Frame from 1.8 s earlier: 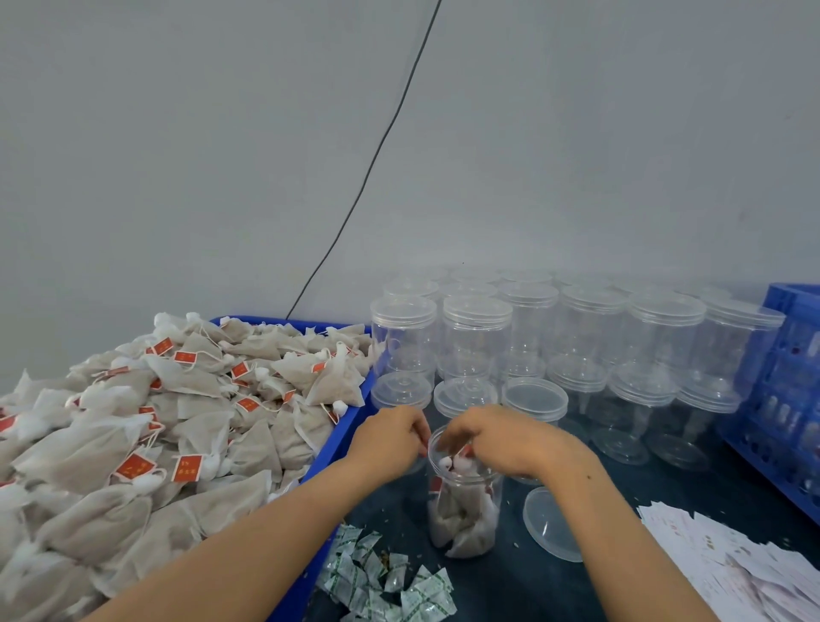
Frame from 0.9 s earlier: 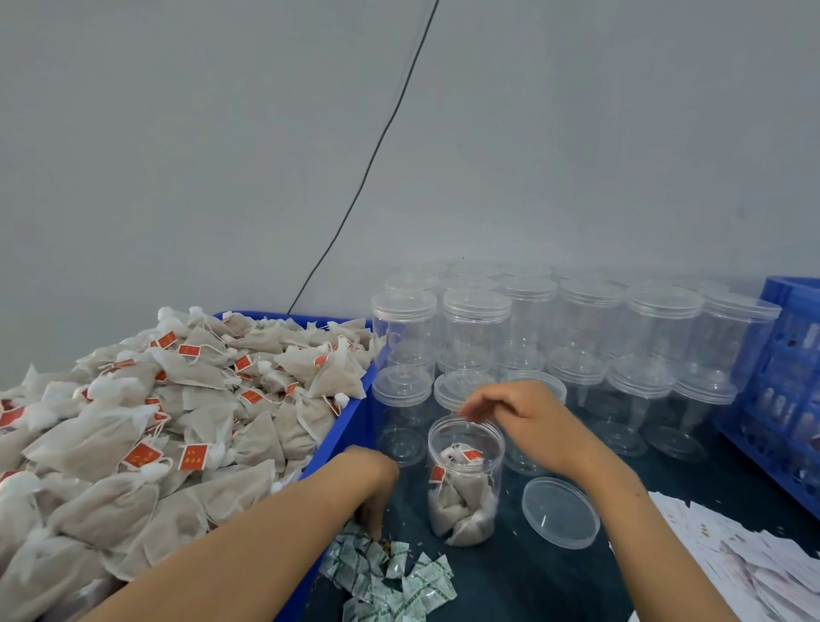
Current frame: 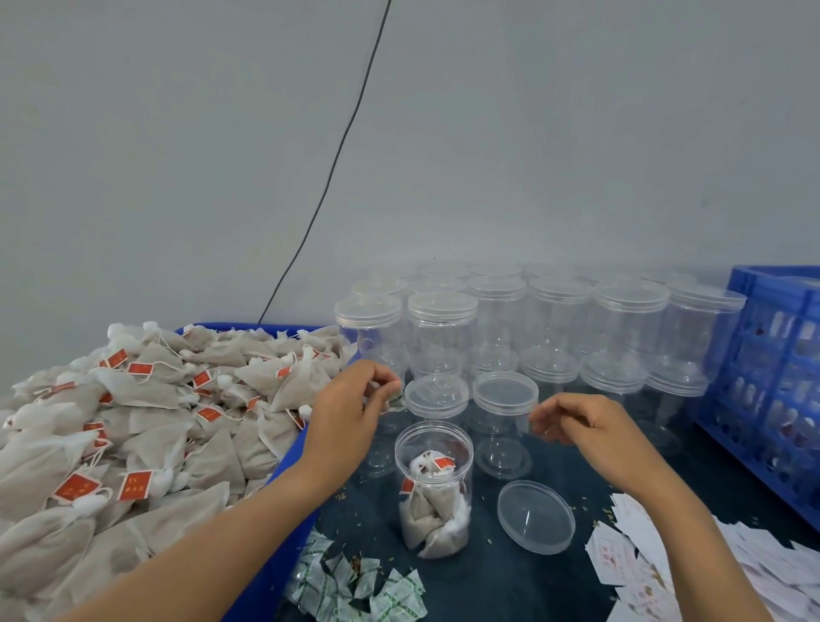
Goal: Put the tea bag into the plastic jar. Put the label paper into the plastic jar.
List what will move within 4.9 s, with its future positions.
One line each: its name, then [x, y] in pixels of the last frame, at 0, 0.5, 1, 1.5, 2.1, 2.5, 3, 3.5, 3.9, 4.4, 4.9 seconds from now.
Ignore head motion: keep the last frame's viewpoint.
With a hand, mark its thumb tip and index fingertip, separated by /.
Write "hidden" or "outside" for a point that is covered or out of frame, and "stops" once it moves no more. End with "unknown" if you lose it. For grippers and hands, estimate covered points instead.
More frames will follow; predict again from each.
clear plastic jar: [434, 494] [434, 494] [439, 497] [439, 495] [442, 494] [456, 495] [448, 507] [449, 505] [454, 500] stops
clear round jar lid: [536, 517] [536, 517] [536, 517] [536, 517] [536, 517] [536, 517] [536, 517] [536, 517] [536, 517] [536, 517] [528, 493]
small green and white sachet: [395, 401] [438, 484] stops
white paper label: [612, 553] [612, 553] [612, 553] [611, 557] [618, 499] [492, 432] [478, 453] [465, 471] [455, 485] [460, 504] [460, 504]
left hand: [397, 384]/[399, 387] [442, 429]/[441, 391] [466, 503]/[449, 403] [465, 499]/[450, 406] [474, 511]/[453, 394] [484, 539]/[476, 399] [481, 544]/[479, 400] [485, 538]/[483, 404] [465, 528]/[460, 394] [465, 519]/[458, 424] [466, 516]/[458, 422]
right hand: [566, 422]/[531, 426] [574, 430]/[546, 437] [615, 534]/[607, 521] [605, 559]/[607, 540] [602, 491]/[623, 490] [494, 418]/[491, 421] [460, 445]/[451, 445] [456, 482]/[454, 456] [470, 456]/[452, 444] [513, 499]/[531, 447] [523, 534]/[518, 454]

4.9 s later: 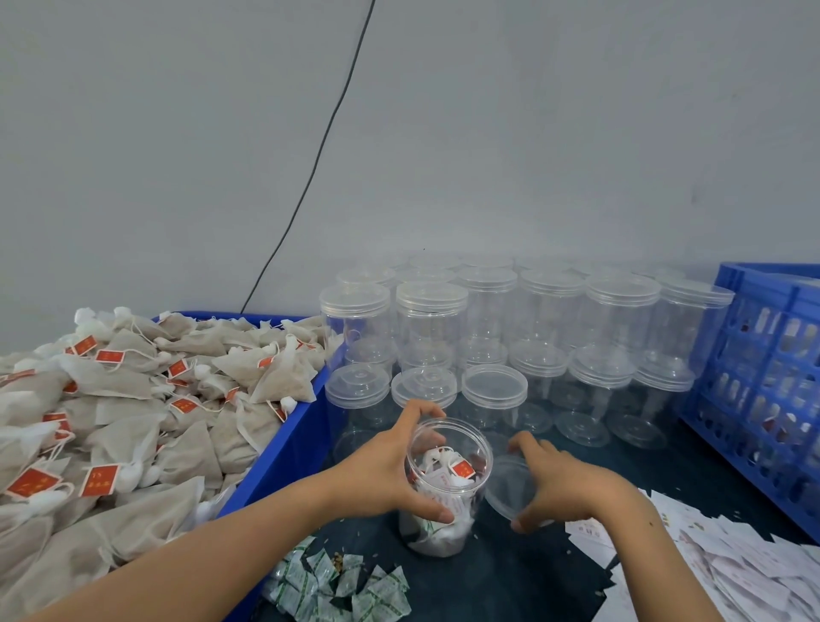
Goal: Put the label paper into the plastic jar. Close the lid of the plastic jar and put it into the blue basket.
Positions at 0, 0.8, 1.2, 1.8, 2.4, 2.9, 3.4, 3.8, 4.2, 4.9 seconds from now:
clear plastic jar: [443, 492] [444, 479] [446, 433] [444, 408] [445, 427] [436, 415] [439, 409] [439, 406] [438, 407] [452, 418]
clear round jar lid: [515, 487] [450, 435] [486, 391] [507, 376] [492, 396] [482, 378] [486, 384] [490, 391] [488, 392] [512, 374]
small green and white sachet: [428, 486] hidden hidden [433, 401] [424, 403] [417, 405] [421, 406] [425, 406] [424, 407] [452, 409]
white paper label: [447, 500] [446, 459] [446, 435] [459, 411] [450, 421] [440, 406] [447, 411] [449, 414] [449, 415] [479, 416]
white tea bag with red tag: [447, 471] [432, 433] [424, 415] [438, 385] hidden hidden [432, 389] [434, 389] [434, 392] [480, 387]
left hand: [452, 512]/[446, 415] [469, 501]/[442, 392] [463, 472]/[429, 378] [431, 387]/[444, 397] [418, 398]/[452, 458] [399, 382]/[443, 430] [395, 374]/[436, 413] [395, 377]/[433, 409] [397, 376]/[434, 412] [411, 380]/[456, 410]
right hand: [510, 529]/[506, 448] [423, 464]/[427, 378] [446, 404]/[455, 346] [500, 355]/[499, 319] [479, 387]/[461, 341] [476, 387]/[469, 330] [465, 377]/[467, 330] [466, 375]/[467, 340] [465, 389]/[471, 338] [500, 359]/[491, 338]

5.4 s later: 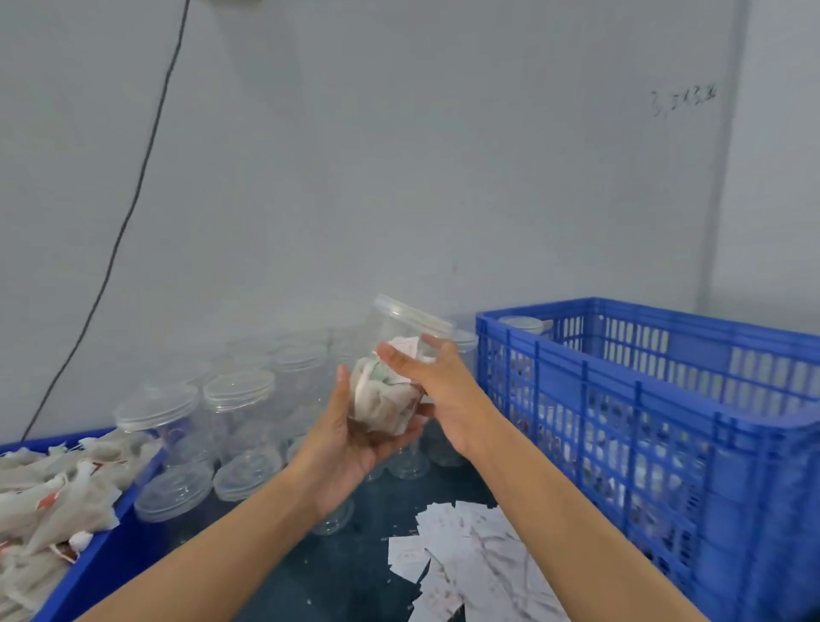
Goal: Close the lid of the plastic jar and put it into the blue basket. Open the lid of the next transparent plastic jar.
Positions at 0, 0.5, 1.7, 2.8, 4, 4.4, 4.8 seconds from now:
clear plastic jar: [397, 369] [557, 290] [546, 364] [546, 364] hidden hidden hidden
clear round jar lid: [414, 315] [566, 241] [548, 333] stops
white paper label: [401, 353] [562, 274] hidden hidden hidden hidden hidden
clear plastic jar: [409, 377] [409, 377] [409, 377] [409, 379] [346, 502] [320, 556] [306, 566]
clear round jar lid: [407, 347] [407, 347] [407, 347] [407, 348] [346, 472] [323, 530] [324, 538]
left hand: [336, 367]/[394, 374] [509, 306]/[514, 255] [522, 316]/[520, 316] [407, 411]/[399, 387] [383, 518]/[320, 481] [350, 593]/[304, 509] outside/[309, 538]
right hand: [367, 351]/[407, 339] [531, 278]/[554, 261] [577, 350]/[569, 342] [427, 379]/[422, 371] [397, 513]/[363, 481] [305, 498]/[340, 485] [302, 540]/[299, 503]

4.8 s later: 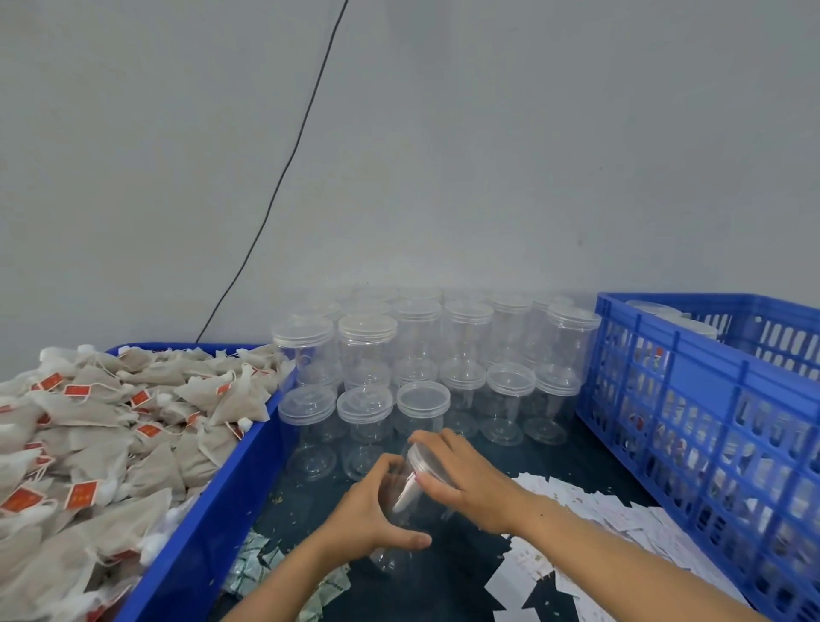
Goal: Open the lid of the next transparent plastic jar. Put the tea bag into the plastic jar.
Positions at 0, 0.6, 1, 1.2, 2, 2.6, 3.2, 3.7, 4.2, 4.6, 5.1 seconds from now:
clear plastic jar: [413, 492] [431, 494] [429, 494] [427, 495] [380, 505] [381, 504] stops
clear round jar lid: [433, 473] [451, 475] [449, 476] [449, 476] [452, 486] [440, 499] stops
bunch of tea bags with red tags: hidden hidden hidden hidden hidden hidden hidden hidden [188, 398] [268, 439] [274, 442]
left hand: [434, 546]/[414, 471] [441, 540]/[417, 463] [438, 545]/[416, 466] [437, 546]/[414, 465] [400, 543]/[376, 474] [395, 548]/[375, 475] [343, 510]/[340, 455] [142, 468]/[143, 423] [167, 402]/[160, 413] [170, 397]/[179, 394] [109, 354]/[93, 371]
right hand: [414, 469]/[410, 438] [427, 451]/[436, 424] [416, 467]/[425, 430] [423, 491]/[414, 427] [438, 512]/[463, 468] [426, 523]/[453, 492] [411, 421]/[396, 412] [310, 423]/[290, 419] [251, 448]/[242, 404] [250, 438]/[241, 425] [267, 418]/[253, 427]

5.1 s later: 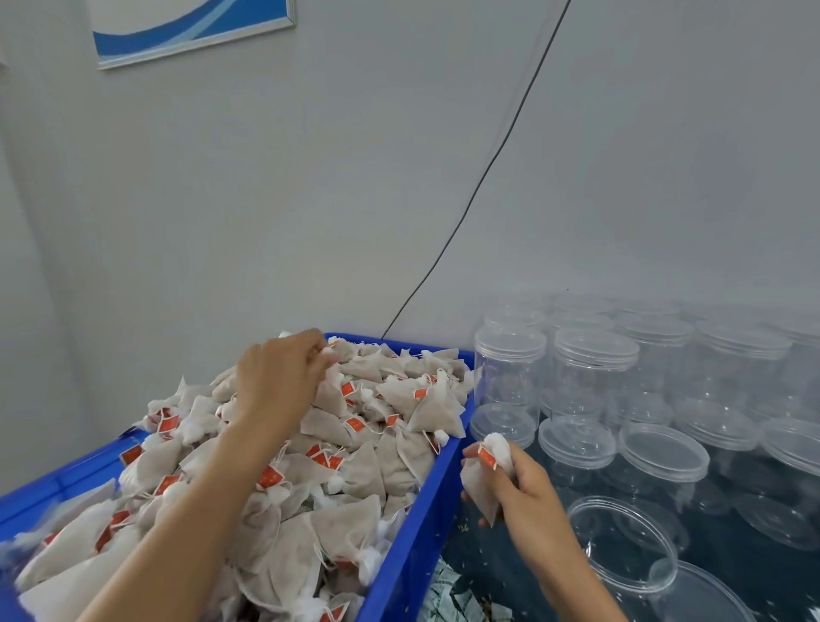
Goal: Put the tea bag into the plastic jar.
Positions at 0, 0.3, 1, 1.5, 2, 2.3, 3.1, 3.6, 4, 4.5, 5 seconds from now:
bunch of tea bags with red tags: [486, 473] [463, 483] [471, 483] [469, 486] [477, 489] [468, 485] [504, 444] [721, 471] [739, 489] [674, 542] [726, 500]
white tea bag: hidden hidden hidden hidden hidden hidden [396, 390] [610, 469] [645, 544] outside outside
left hand: [334, 346]/[320, 361] [452, 424]/[451, 435] [405, 463]/[413, 445] [355, 422]/[354, 392] [370, 370]/[361, 374] [448, 463]/[456, 440] [396, 399]/[385, 383] [596, 474]/[581, 440] [646, 535]/[640, 507] [640, 466]/[647, 454] [642, 501]/[631, 492]
right hand: [479, 442]/[462, 449] [453, 451]/[436, 462] [441, 471]/[466, 423] [439, 470]/[451, 463] [446, 468]/[450, 448] [440, 469]/[434, 448] [493, 472]/[480, 453] [696, 496]/[680, 469] [728, 520]/[693, 488] [653, 538]/[631, 525] [680, 489]/[676, 470]

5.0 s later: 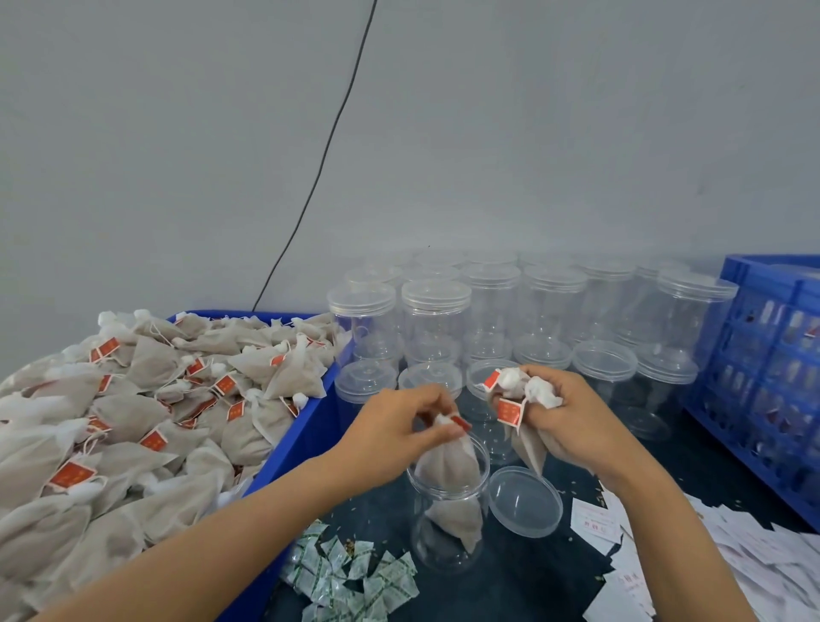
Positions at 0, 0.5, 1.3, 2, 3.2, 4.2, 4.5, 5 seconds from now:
bunch of tea bags with red tags: [521, 408] [492, 413] [530, 413] [468, 429] [466, 441] [450, 522] stops
left hand: [463, 422]/[458, 416] [467, 407]/[471, 370] [465, 449]/[481, 453] [464, 423]/[455, 403] [468, 417]/[464, 383] [482, 449]/[464, 473] [480, 458]/[428, 495] [444, 460]/[457, 473]
right hand: [493, 406]/[486, 391] [466, 412]/[475, 394] [502, 387]/[499, 389] [469, 400]/[457, 393] [465, 386]/[468, 388] [507, 385]/[488, 392] [503, 394]/[484, 402] [484, 406]/[465, 418]

